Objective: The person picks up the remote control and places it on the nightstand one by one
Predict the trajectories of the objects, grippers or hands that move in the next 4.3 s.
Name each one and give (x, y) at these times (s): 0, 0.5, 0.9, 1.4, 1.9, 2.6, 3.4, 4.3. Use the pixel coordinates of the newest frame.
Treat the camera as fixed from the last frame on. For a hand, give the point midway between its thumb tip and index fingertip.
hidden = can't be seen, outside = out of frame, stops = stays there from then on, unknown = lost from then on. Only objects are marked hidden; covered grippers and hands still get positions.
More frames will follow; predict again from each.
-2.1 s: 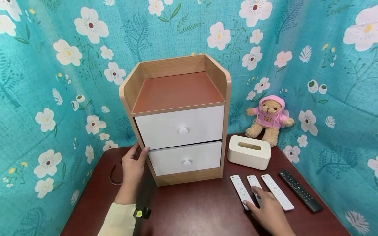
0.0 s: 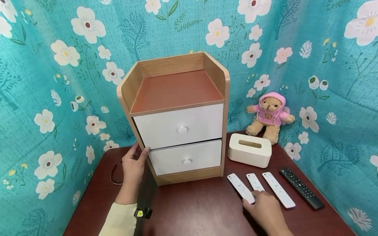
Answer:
white remote control: (241, 188) (247, 180) (246, 173) (208, 140) (178, 104) (157, 100) (150, 100) (150, 100)
right hand: (252, 199) (260, 190) (263, 186) (227, 152) (190, 110) (159, 109) (168, 121) (234, 165)

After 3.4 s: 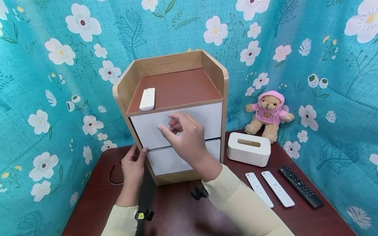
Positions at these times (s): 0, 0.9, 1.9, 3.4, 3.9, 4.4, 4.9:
white remote control: (259, 189) (259, 189) (259, 189) (258, 174) (219, 142) (176, 105) (173, 99)
right hand: (166, 121) (233, 165) (264, 194) (264, 181) (229, 149) (182, 106) (178, 110)

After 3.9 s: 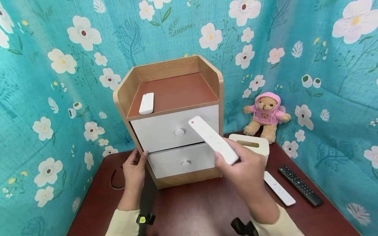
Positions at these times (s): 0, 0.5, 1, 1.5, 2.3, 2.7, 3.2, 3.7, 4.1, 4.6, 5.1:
white remote control: (213, 140) (173, 107) (170, 101) (166, 101) stops
white remote control: (279, 187) (279, 187) (279, 187) (279, 187) (279, 187) (277, 186) (276, 186) (273, 182) (262, 164) (229, 132) (196, 106)
right hand: (225, 148) (179, 108) (175, 112) (171, 111) (249, 171) (286, 194) (286, 198) (280, 190) (272, 175) (241, 142) (206, 112)

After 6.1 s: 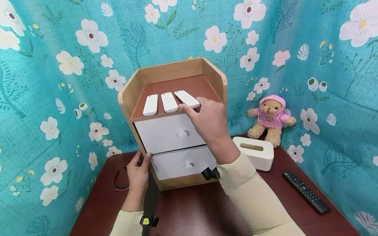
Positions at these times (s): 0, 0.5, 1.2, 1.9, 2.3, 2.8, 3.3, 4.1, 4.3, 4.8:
right hand: (190, 107) (193, 106) (275, 171) (324, 206) (324, 209) (325, 210) (324, 205) (323, 207) (323, 206) (323, 201)

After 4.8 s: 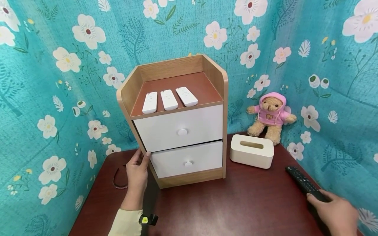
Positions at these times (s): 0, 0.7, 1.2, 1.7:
black remote control: (306, 185) (288, 146) (227, 109) (213, 97)
right hand: (323, 198) (304, 160) (242, 119) (219, 101)

